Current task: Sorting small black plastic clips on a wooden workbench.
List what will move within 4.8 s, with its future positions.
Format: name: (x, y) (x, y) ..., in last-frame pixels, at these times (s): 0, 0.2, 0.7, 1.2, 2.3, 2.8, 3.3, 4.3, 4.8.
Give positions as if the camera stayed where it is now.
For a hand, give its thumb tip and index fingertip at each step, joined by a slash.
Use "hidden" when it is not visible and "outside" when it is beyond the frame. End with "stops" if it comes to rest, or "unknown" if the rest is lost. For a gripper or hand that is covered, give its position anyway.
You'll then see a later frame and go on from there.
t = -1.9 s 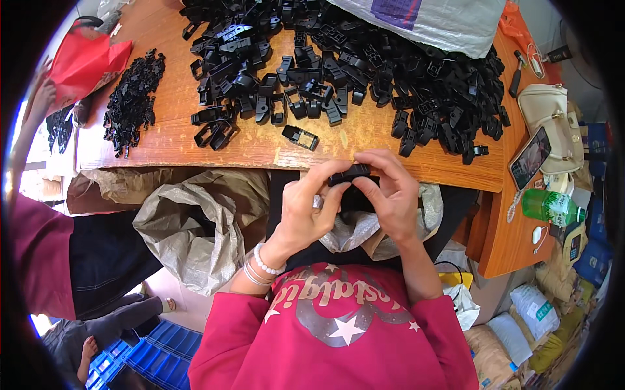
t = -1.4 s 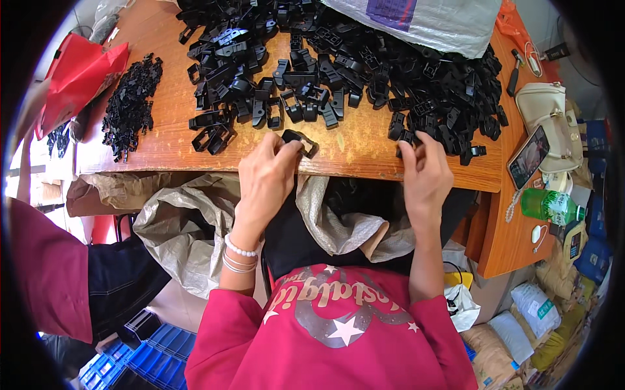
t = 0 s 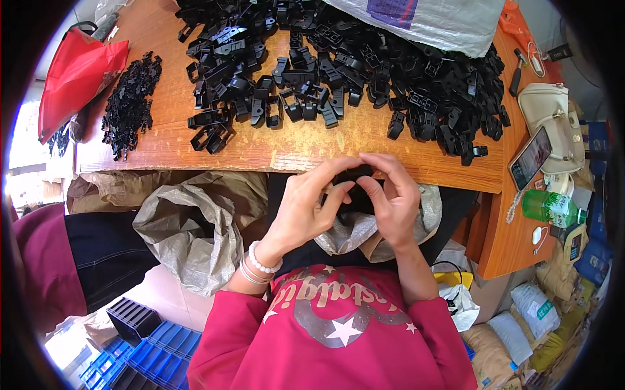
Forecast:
black plastic clip frame: (328, 115) (328, 115) (327, 134) (341, 159) hidden hidden hidden hidden hidden
black plastic clip lever: (395, 125) (395, 125) (393, 124) (355, 158) hidden hidden hidden hidden hidden
black plastic clip frame: hidden hidden (330, 108) (330, 108) (340, 131) (352, 153) hidden hidden hidden
black plastic clip lever: hidden hidden hidden hidden (395, 137) (356, 153) hidden hidden hidden
black plastic clip frame: hidden hidden hidden hidden (353, 102) (353, 102) (353, 102) (360, 142) (353, 153)
left hand: (349, 187)/(354, 158) (320, 126)/(321, 108) (328, 147)/(324, 130) (345, 173)/(346, 148) (342, 135)/(331, 127) (352, 168)/(353, 144) (366, 142)/(359, 116) (346, 147)/(350, 129) (353, 163)/(348, 147)
right hand: (359, 181)/(363, 159) (383, 166)/(381, 155) (390, 130)/(394, 115) (358, 170)/(361, 160) (387, 145)/(386, 127) (364, 165)/(360, 149) (400, 172)/(396, 160) (373, 160)/(378, 145) (367, 169)/(369, 154)

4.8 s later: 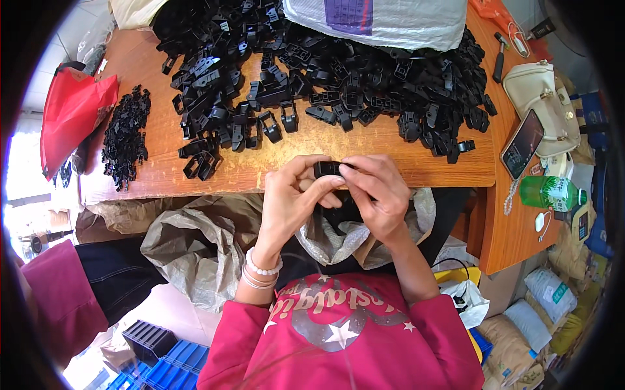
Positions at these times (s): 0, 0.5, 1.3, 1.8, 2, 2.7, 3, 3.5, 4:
black plastic clip frame: hidden hidden (288, 122) (332, 172) (335, 178) hidden hidden hidden hidden
black plastic clip lever: hidden hidden (361, 149) (343, 171) (348, 173) hidden hidden hidden hidden
black plastic clip frame: hidden hidden hidden (288, 121) (288, 121) (287, 116) (291, 131) (300, 163) (326, 174)
black plastic clip lever: (321, 115) (321, 115) (321, 115) (321, 115) (321, 115) (321, 115) (327, 114) (314, 164) (339, 169)
left hand: (333, 177)/(328, 162) (327, 152)/(328, 131) (291, 116)/(281, 106) (344, 189)/(340, 170) (339, 187)/(340, 160) (300, 123)/(289, 117) (292, 145)/(285, 138) (304, 174)/(302, 158) (323, 181)/(320, 162)
right hand: (347, 180)/(346, 167) (354, 193)/(348, 179) (367, 162)/(371, 150) (354, 180)/(352, 168) (350, 179)/(349, 157) (338, 140)/(341, 129) (324, 142)/(318, 121) (316, 170)/(315, 150) (334, 177)/(331, 160)

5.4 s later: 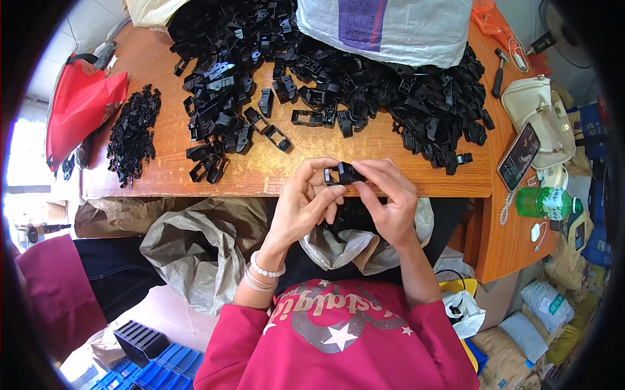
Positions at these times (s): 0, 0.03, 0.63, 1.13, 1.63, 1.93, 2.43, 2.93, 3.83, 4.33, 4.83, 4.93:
black plastic clip frame: (333, 175) (333, 176) (337, 189) hidden hidden hidden hidden hidden hidden hidden hidden hidden
black plastic clip lever: (349, 173) (348, 173) (347, 187) hidden hidden hidden hidden hidden hidden hidden hidden hidden
black plastic clip frame: (278, 138) (278, 138) (278, 138) (286, 144) (322, 164) (326, 167) hidden hidden hidden hidden hidden hidden
black plastic clip lever: hidden hidden hidden (359, 140) (347, 161) (342, 167) hidden hidden hidden hidden hidden hidden
black plastic clip frame: (308, 118) (308, 118) (308, 118) (308, 118) (308, 118) (308, 118) (308, 118) (321, 121) (306, 134) (311, 138) (347, 167) (348, 177)
left hand: (341, 189)/(334, 162) (341, 188)/(335, 163) (338, 193)/(334, 171) (292, 151)/(281, 141) (318, 175)/(313, 156) (324, 176)/(322, 156) (333, 192)/(325, 169) (318, 133)/(309, 127) (291, 134)/(276, 125) (294, 131)/(281, 110) (323, 175)/(319, 148) (327, 187)/(324, 160)
right hand: (360, 183)/(357, 163) (359, 183)/(357, 163) (351, 197)/(346, 183) (370, 142)/(368, 129) (348, 170)/(354, 154) (343, 179)/(342, 166) (351, 188)/(350, 174) (391, 150)/(392, 147) (388, 220)/(391, 215) (474, 282)/(474, 280) (437, 190)/(443, 181) (416, 155)/(423, 142)

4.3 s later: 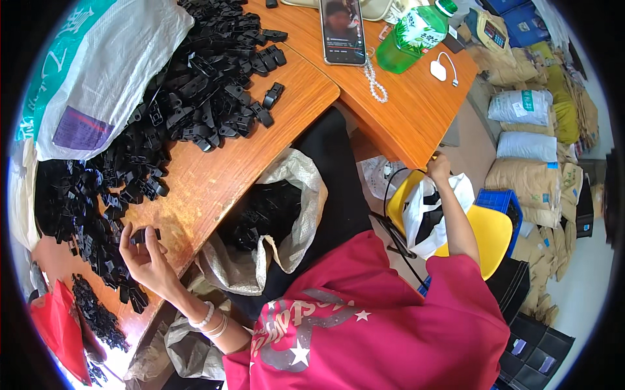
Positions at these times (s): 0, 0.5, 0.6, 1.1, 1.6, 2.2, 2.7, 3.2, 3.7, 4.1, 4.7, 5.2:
black plastic clip frame: (145, 235) (166, 239) (174, 246) (187, 234) (175, 253) (161, 268) hidden hidden hidden hidden hidden hidden
black plastic clip lever: hidden hidden hidden (183, 170) (188, 216) (195, 229) hidden hidden hidden hidden hidden hidden
black plastic clip frame: (115, 232) (115, 232) (115, 232) (115, 232) (115, 232) (115, 232) (114, 228) (170, 226) (188, 238) (196, 230) (179, 240) (189, 239)
black plastic clip lever: hidden hidden hidden hidden hidden (193, 186) (193, 186) (208, 178) (174, 229) (179, 201) (177, 234) (188, 231)
left hand: (145, 229)/(128, 224) (186, 238)/(167, 222) (197, 242)/(179, 225) (218, 224)/(203, 213) (213, 235)/(197, 220) (205, 244)/(188, 225) (128, 224)/(119, 224) (168, 233)/(165, 219) (187, 242)/(183, 222) (191, 231)/(187, 218) (201, 236)/(197, 222) (203, 236)/(181, 215)
right hand: (429, 157)/(429, 154) (272, 152)/(263, 143) (224, 149)/(213, 137) (193, 171)/(179, 165) (199, 222)/(174, 211) (206, 236)/(191, 225) (216, 226)/(206, 218) (218, 183)/(217, 164) (198, 215)/(184, 207) (197, 194)/(190, 186) (201, 225)/(183, 222) (208, 228)/(193, 216)

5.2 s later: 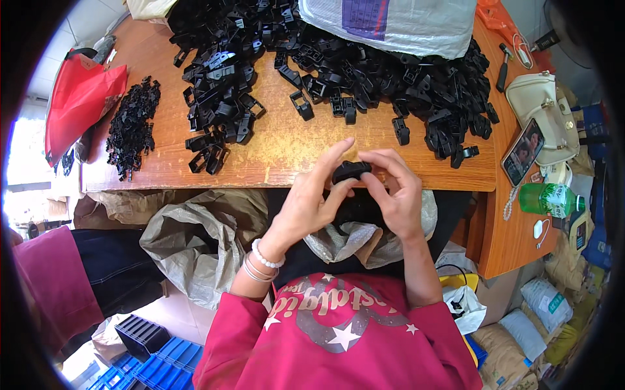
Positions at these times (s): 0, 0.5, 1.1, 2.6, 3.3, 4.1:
black plastic clip frame: (302, 105) (312, 122) (341, 162) hidden hidden hidden
black plastic clip lever: (401, 131) (402, 128) (355, 161) hidden hidden hidden
black plastic clip: hidden (312, 97) (312, 97) (329, 158) (334, 159) hidden
black plastic clip frame: hidden hidden hidden (307, 97) (307, 97) (298, 111)
left hand: (349, 181)/(351, 149) (300, 130)/(304, 111) (345, 171)/(342, 150) (320, 163)/(330, 148) (332, 176)/(326, 152) (304, 121)/(302, 112)
right hand: (362, 182)/(360, 161) (396, 128)/(406, 122) (361, 171)/(362, 156) (341, 171)/(344, 160) (344, 168)/(346, 145) (335, 117)/(332, 106)

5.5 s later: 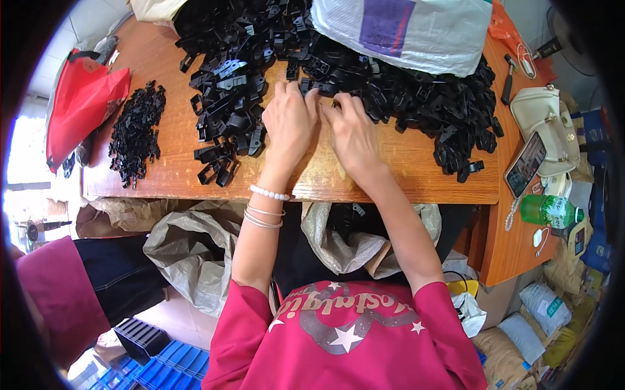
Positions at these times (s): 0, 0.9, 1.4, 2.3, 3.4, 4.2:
black plastic clip frame: (305, 88) (326, 131) (333, 164) (332, 185) hidden hidden
black plastic clip lever: hidden (370, 147) (370, 147) (343, 179) hidden hidden
black plastic clip lever: hidden (335, 97) (335, 97) (335, 97) (365, 118) (402, 144)
bunch of black plastic clip frames: (232, 142) (232, 142) (232, 142) (232, 142) (301, 122) (288, 125)
left hand: (312, 92)/(296, 91) (322, 128)/(307, 141) (329, 172)/(318, 152) (335, 189)/(334, 172) (305, 131)/(302, 113) (382, 150)/(373, 129)
right hand: (336, 123)/(330, 109) (487, 293)/(488, 290) (466, 229)/(469, 220) (347, 191)/(339, 173) (361, 120)/(361, 107) (405, 154)/(405, 137)

